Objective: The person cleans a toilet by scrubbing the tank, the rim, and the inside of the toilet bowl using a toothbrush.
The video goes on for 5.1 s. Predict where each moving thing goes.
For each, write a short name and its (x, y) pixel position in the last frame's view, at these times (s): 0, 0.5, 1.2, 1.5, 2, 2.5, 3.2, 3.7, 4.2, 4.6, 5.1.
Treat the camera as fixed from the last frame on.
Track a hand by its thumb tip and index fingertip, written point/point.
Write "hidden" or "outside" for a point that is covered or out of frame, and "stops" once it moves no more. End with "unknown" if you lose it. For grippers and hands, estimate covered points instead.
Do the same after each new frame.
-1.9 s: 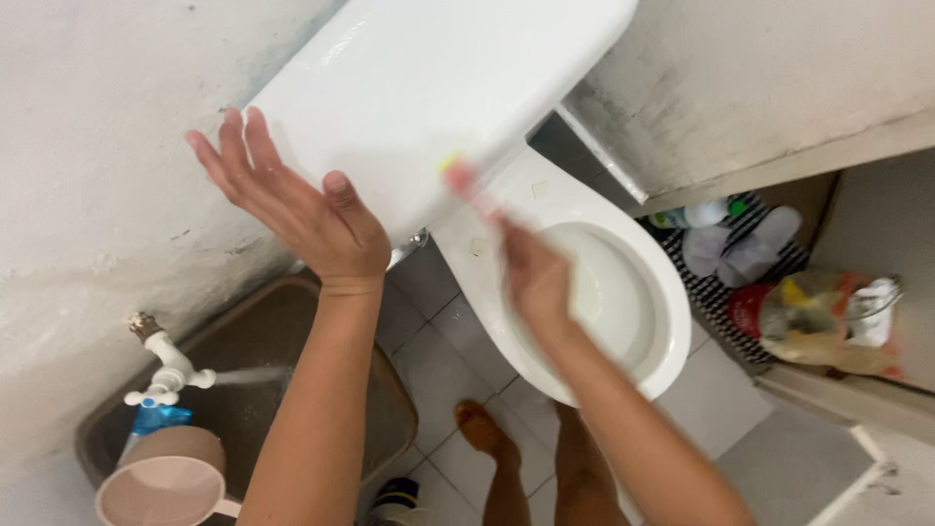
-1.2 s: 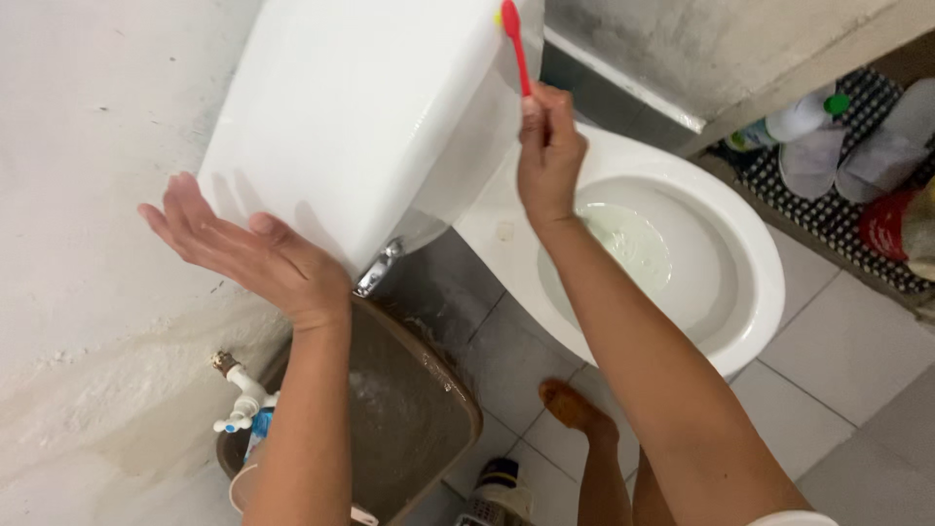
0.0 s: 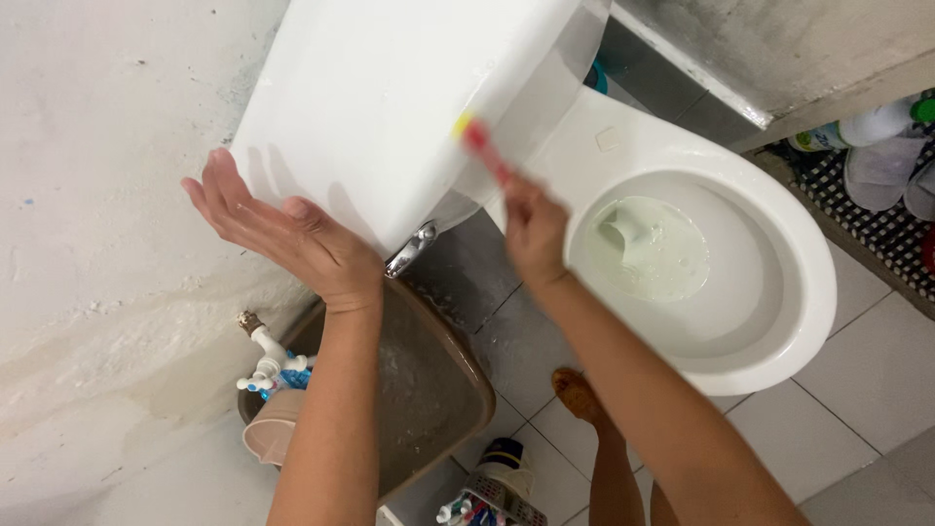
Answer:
red toothbrush: (495, 162) (474, 161) (434, 241) (416, 276) (345, 315) (210, 242) (107, 158) (103, 191) (141, 215) (168, 232) (193, 252)
white faucet handle with blue cap: (257, 386) (257, 386) (257, 386) (257, 386) (257, 386) (257, 386) (257, 386) (257, 386) (170, 393) (132, 443) (132, 443)
left hand: (295, 205)/(222, 162) (306, 194)/(236, 163) (291, 199)/(228, 166) (218, 282)/(170, 227) (215, 451)/(230, 376) (158, 401)/(221, 321) (187, 400)/(237, 325) (161, 406)/(163, 414) (194, 398)/(187, 395) (174, 413)/(176, 365) (225, 402)/(244, 348)
right hand: (508, 190)/(504, 175) (492, 186)/(488, 173) (565, 70)/(549, 91) (439, 294)/(437, 282) (372, 338)/(370, 331) (167, 241)/(191, 209) (89, 152)/(102, 151) (111, 205)/(126, 190) (88, 238)/(105, 226) (115, 221)/(142, 208) (165, 267)/(182, 230)

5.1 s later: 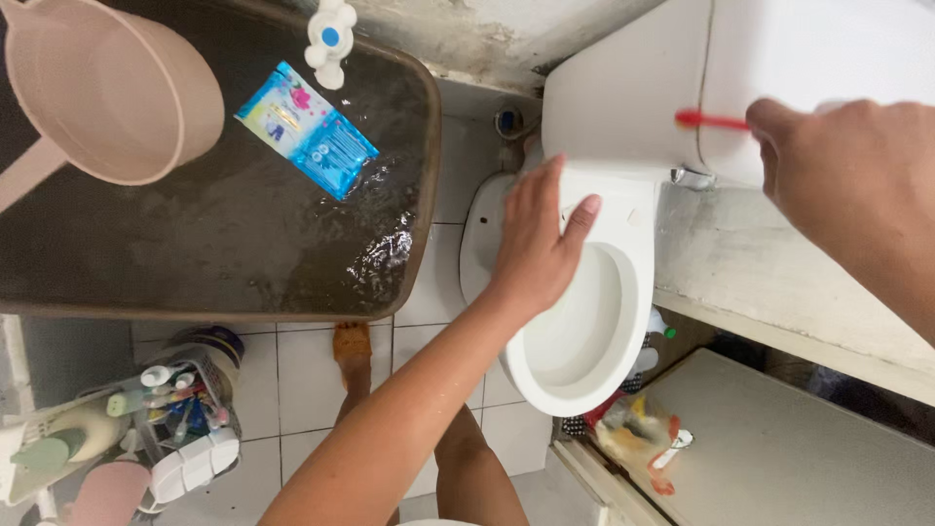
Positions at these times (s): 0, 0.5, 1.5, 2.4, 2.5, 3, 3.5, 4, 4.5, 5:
red toothbrush: (733, 124) (735, 152) (709, 173) (666, 163) (666, 141) (659, 161) (656, 136) (569, 161) (574, 136) (641, 114)
left hand: (598, 199)/(559, 150) (605, 205)/(575, 160) (643, 201)/(621, 170) (599, 148)/(589, 116) (563, 140)/(556, 115) (560, 133)/(558, 113) (541, 139)/(545, 121) (516, 133)/(530, 124) (483, 142)/(509, 144) (482, 147)/(506, 150)
right hand: (768, 137)/(785, 138) (760, 186)/(764, 193) (727, 188)/(726, 183) (667, 194)/(674, 190) (663, 175)/(670, 173) (662, 199)/(666, 203) (658, 176)/(659, 180) (576, 179)/(576, 182) (583, 156)/(564, 165) (627, 158)/(604, 169)

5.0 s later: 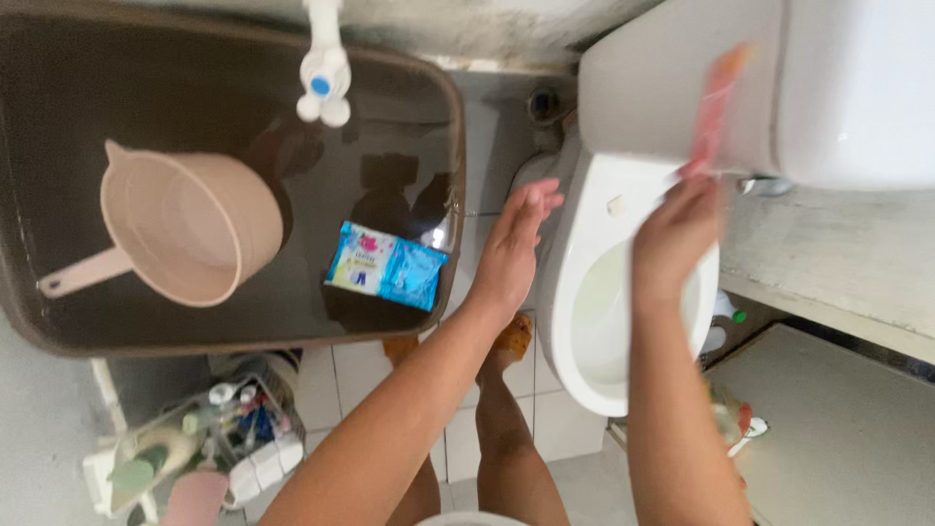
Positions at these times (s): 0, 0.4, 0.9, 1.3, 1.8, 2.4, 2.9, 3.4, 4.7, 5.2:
red toothbrush: (709, 131) (716, 63) (615, 77) (615, 56) (665, 156) (633, 146) (585, 150) (574, 167) (620, 172) (639, 190)
left hand: (531, 194)/(555, 185) (503, 202)/(530, 190) (494, 215)/(520, 206) (488, 228)/(512, 223) (505, 186)/(523, 169) (510, 182)/(509, 162) (485, 207)/(466, 151) (466, 202)/(469, 134) (478, 207)/(480, 146) (529, 208)/(506, 151)
right hand: (691, 182)/(662, 191) (689, 123)/(664, 138) (615, 103)/(604, 113) (609, 82)/(591, 82) (654, 197)/(638, 198) (627, 191)/(617, 190) (594, 177)/(588, 180) (588, 189)/(583, 192) (635, 186)/(636, 190) (652, 208)/(645, 211)

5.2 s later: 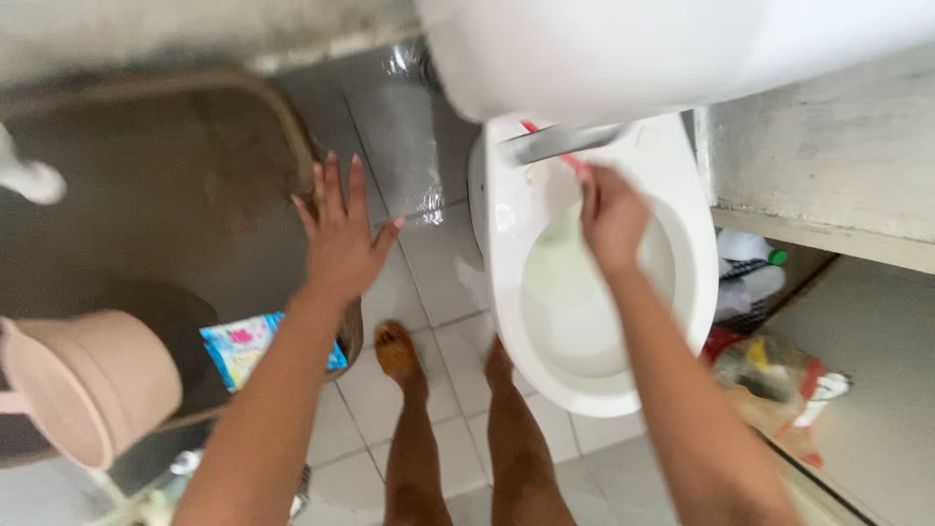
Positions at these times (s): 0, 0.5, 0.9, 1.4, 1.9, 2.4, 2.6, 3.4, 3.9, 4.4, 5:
red toothbrush: (565, 156) (548, 144) (535, 141) (533, 65) (605, 118) (665, 84) outside outside outside (713, 62) outside
left hand: (406, 217)/(356, 156) (642, 119)/outside (742, 103)/outside (716, 21)/outside (799, 59)/outside (799, 38)/outside (811, 20)/outside outside (812, 80)/outside (898, 18)/outside (909, 7)/outside
right hand: (587, 176)/(585, 181) (544, 163)/(513, 175) (528, 160)/(496, 181) (523, 105)/(466, 127) (622, 130)/(598, 97) (708, 97)/(621, 119) (671, 44)/(605, 87) (854, 38)/(785, 112) outside (719, 100)/(668, 145) (805, 29)/(737, 89)

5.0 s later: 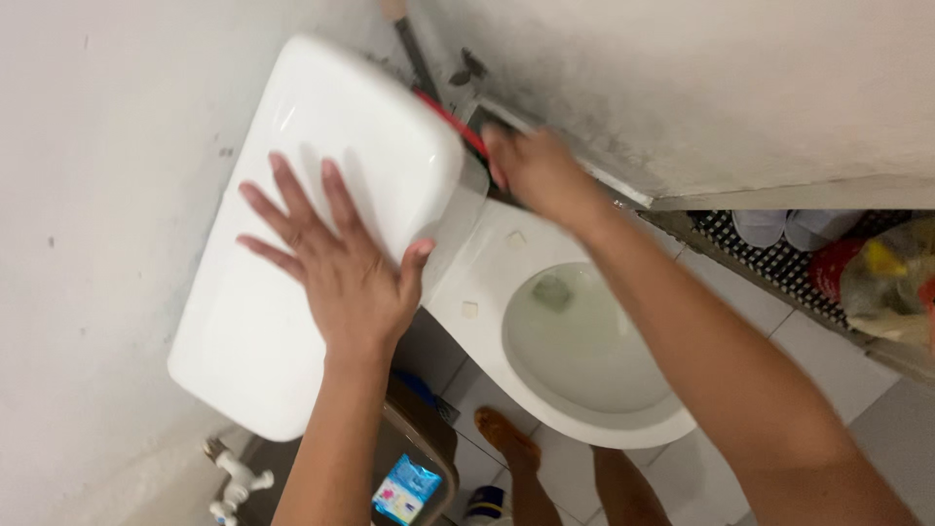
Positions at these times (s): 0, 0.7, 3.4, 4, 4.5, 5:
red toothbrush: (460, 129) (493, 132) hidden hidden (467, 288) (418, 334)
left hand: (427, 240)/(322, 165) (439, 218)/(319, 131) unknown
right hand: (500, 140)/(515, 188) (487, 115)/(513, 153) (494, 257)/(484, 275) (499, 242)/(487, 263) (463, 305)/(450, 325) (420, 364)/(408, 389)

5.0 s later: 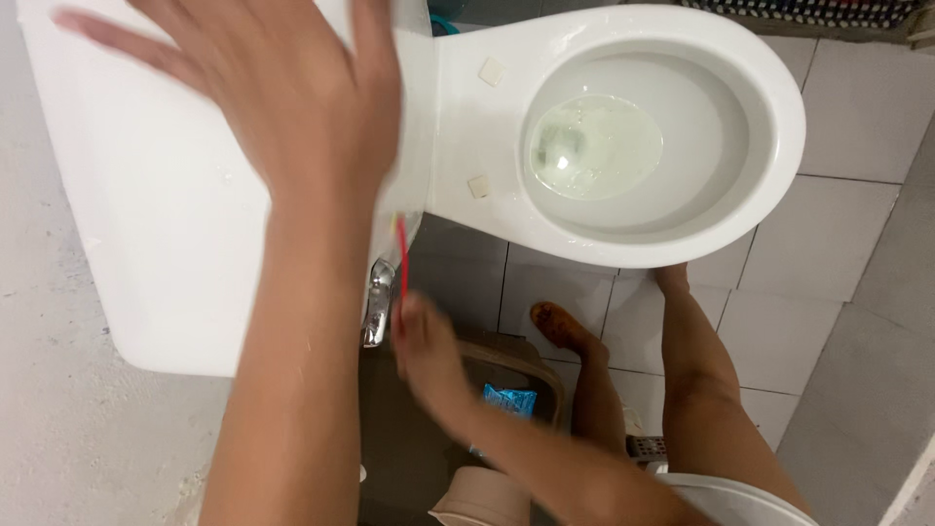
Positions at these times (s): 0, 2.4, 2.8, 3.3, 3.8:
red toothbrush: (403, 270) (421, 191) (418, 181) (409, 149) (414, 236)
right hand: (413, 304)/(404, 336) (422, 189)/(417, 212) (421, 177)/(414, 206) (421, 192)/(409, 224) (418, 257)/(407, 278)

